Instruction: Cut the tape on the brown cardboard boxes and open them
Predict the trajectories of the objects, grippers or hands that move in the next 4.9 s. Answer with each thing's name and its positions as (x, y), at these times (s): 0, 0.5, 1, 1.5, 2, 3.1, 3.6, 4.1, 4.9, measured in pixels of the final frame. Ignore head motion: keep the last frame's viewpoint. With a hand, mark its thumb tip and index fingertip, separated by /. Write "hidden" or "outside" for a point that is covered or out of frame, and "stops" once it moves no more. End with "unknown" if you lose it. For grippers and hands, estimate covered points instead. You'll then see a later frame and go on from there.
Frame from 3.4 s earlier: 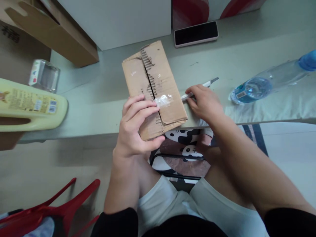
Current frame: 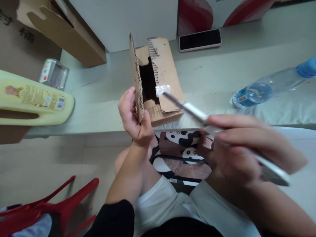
brown cardboard box: (156, 82) (142, 81) (139, 71) (177, 77) (175, 78) (185, 78) (174, 95) (171, 96) (193, 107)
white utility knife: (209, 111) (207, 101) (207, 92) stops
left hand: (147, 115)/(133, 92) (124, 103)/(112, 86) (106, 97)/(108, 91) (137, 102)/(129, 91) (133, 98)/(124, 85) (121, 94)/(111, 83) unknown

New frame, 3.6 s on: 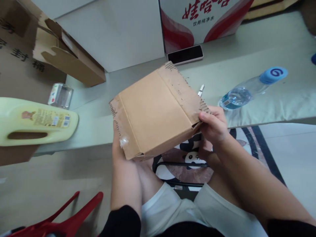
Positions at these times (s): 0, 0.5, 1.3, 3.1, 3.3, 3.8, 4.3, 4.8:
brown cardboard box: (157, 112) (157, 111) (177, 118) outside stops
brown cardboard box: (73, 58) (73, 58) (73, 58) (73, 58) (73, 58) (73, 58) (99, 74) (134, 95)
right hand: (197, 114)/(199, 123) (196, 103)/(200, 115) (200, 99)/(204, 86) outside (269, 35)/(269, 37) (191, 42)/(186, 39) unknown

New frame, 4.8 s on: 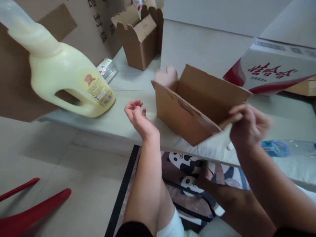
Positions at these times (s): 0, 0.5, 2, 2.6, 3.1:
brown cardboard box: (195, 105) (218, 123) (222, 112) (191, 128) (192, 130)
white utility knife: (231, 145) (231, 145) (231, 145) (231, 145) (237, 134)
left hand: (138, 108)/(137, 105) (200, 109)/(202, 109) (216, 123)/(208, 139) (206, 115)/(202, 107) (203, 115)/(201, 108)
right hand: (239, 108)/(227, 118) (255, 142)/(284, 127) (271, 143)/(262, 127) (248, 140)/(237, 130) (228, 143)/(228, 141)

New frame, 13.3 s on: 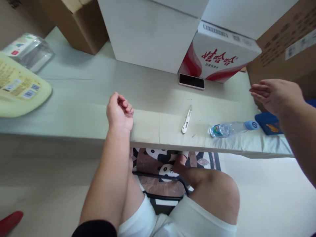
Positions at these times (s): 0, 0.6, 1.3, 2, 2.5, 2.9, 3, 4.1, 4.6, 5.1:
brown cardboard box: (79, 24) (79, 24) (90, 53) (144, 115) (156, 117) (160, 119) (161, 119) (166, 80) (175, 97) (153, 118)
left hand: (117, 92)/(122, 99) (89, 101)/(87, 108) (38, 117)/(42, 119) (100, 89)/(109, 88) (130, 95)/(135, 101) (139, 97)/(136, 89) (139, 97)/(140, 92) (148, 97)/(151, 101) (162, 110)/(162, 113) (141, 97)/(137, 88)
right hand: (261, 84)/(261, 84) (120, 59)/(117, 57) (104, 64)/(99, 69) (193, 133)/(185, 128) (194, 135)/(193, 126) (193, 136)/(191, 122) (193, 136)/(190, 123) (185, 141)/(193, 115) (192, 139)/(191, 120) (186, 148)/(180, 134)

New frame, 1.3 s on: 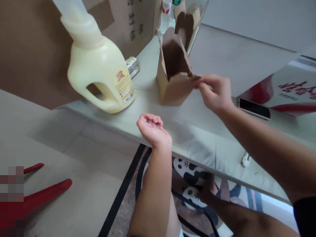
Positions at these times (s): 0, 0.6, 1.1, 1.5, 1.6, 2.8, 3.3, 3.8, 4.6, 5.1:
brown cardboard box: (175, 71) (219, 134) (227, 138) (227, 140) (229, 141) (243, 103) (245, 121) (224, 139) (212, 136) (218, 135)
white utility knife: (246, 159) (246, 159) (246, 159) (246, 159) (246, 159) (246, 159) (246, 159) (246, 159) (290, 148) outside
left hand: (144, 117)/(150, 121) (206, 107)/(210, 107) (223, 115)/(224, 121) (226, 117)/(223, 109) (226, 118)/(225, 113) (231, 118)/(221, 121) (234, 132)/(227, 134) (239, 120)/(227, 109) (231, 123)/(226, 114) unknown
right hand: (199, 83)/(193, 87) (299, 176)/(292, 166) (290, 176)/(295, 165) (290, 177)/(295, 161) (290, 176)/(291, 161) (271, 178)/(294, 152) (289, 181)/(287, 156) (285, 190)/(271, 169) (287, 158)/(282, 153) outside

